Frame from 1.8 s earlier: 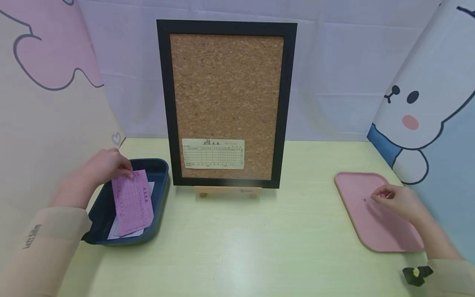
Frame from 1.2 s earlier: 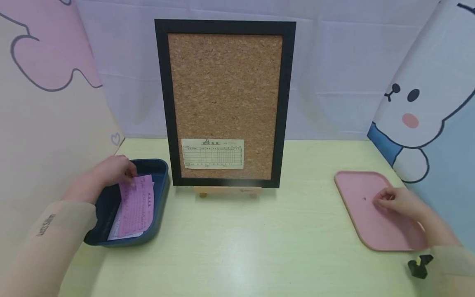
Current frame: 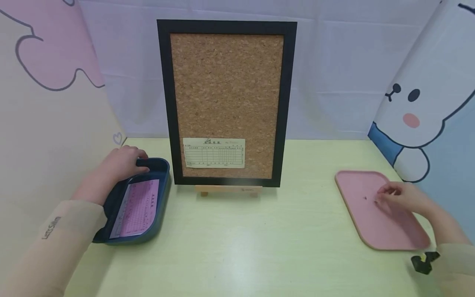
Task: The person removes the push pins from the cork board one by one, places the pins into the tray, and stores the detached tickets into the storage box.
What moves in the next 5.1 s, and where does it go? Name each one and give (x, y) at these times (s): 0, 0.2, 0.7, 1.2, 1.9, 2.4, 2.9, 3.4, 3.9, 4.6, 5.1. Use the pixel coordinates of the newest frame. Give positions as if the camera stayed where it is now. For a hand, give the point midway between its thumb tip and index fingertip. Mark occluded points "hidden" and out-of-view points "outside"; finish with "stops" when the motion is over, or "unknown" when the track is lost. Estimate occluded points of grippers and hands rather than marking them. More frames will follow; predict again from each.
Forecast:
left hand: (147, 165) (150, 160) (155, 153) (160, 149) (169, 145) (179, 145) (187, 144) (188, 142) (192, 144) (190, 146) (191, 150)
right hand: (376, 195) (375, 191) (372, 179) (368, 170) (354, 158) (328, 162) (300, 162) (272, 162) (247, 161) (226, 148) (220, 146)

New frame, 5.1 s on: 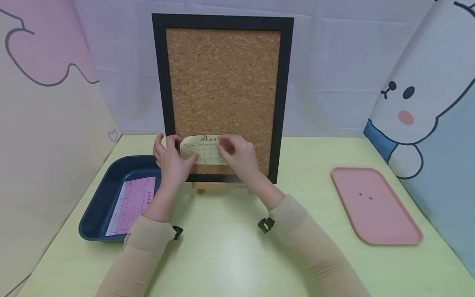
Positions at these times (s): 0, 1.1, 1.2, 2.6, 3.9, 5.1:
right hand: (217, 143) (204, 138) stops

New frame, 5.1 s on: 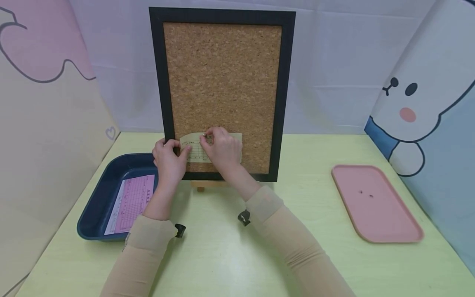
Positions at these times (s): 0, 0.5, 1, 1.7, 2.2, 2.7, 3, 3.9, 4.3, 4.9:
pale yellow paper ticket: (209, 148) (209, 147) (211, 150) (208, 148) (203, 144) (205, 141) (201, 139) (183, 142) (164, 146) (147, 150)
small metal push pin: (204, 134) (204, 134) (205, 136) (220, 133) (236, 129) (253, 123) (268, 119) (328, 115) (355, 119) (385, 127)
left hand: (185, 147) (185, 147) (186, 148) (181, 149) (175, 146) (176, 142) (172, 140) (152, 130) (135, 126) (124, 125)
right hand: (203, 135) (203, 135) (204, 137) (219, 134) (235, 130) (254, 124) (270, 121) (328, 117) (355, 121) (383, 131)

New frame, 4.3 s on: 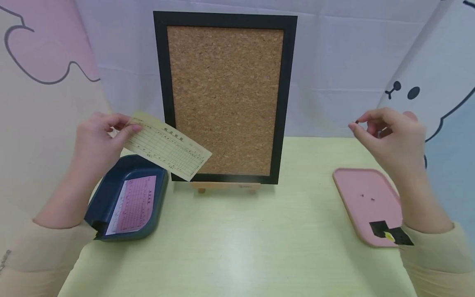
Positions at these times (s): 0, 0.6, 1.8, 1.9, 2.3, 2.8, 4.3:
pale yellow paper ticket: (166, 147) (150, 151) (132, 174) (131, 176) (132, 182) (136, 186) hidden
small metal push pin: (356, 121) (386, 130) (372, 158) (370, 160) (366, 168) (362, 175) hidden
left hand: (138, 127) (127, 126) (124, 148) (125, 150) (128, 158) (132, 164) unknown
right hand: (356, 124) (384, 134) (372, 160) (371, 162) (366, 168) (360, 176) unknown

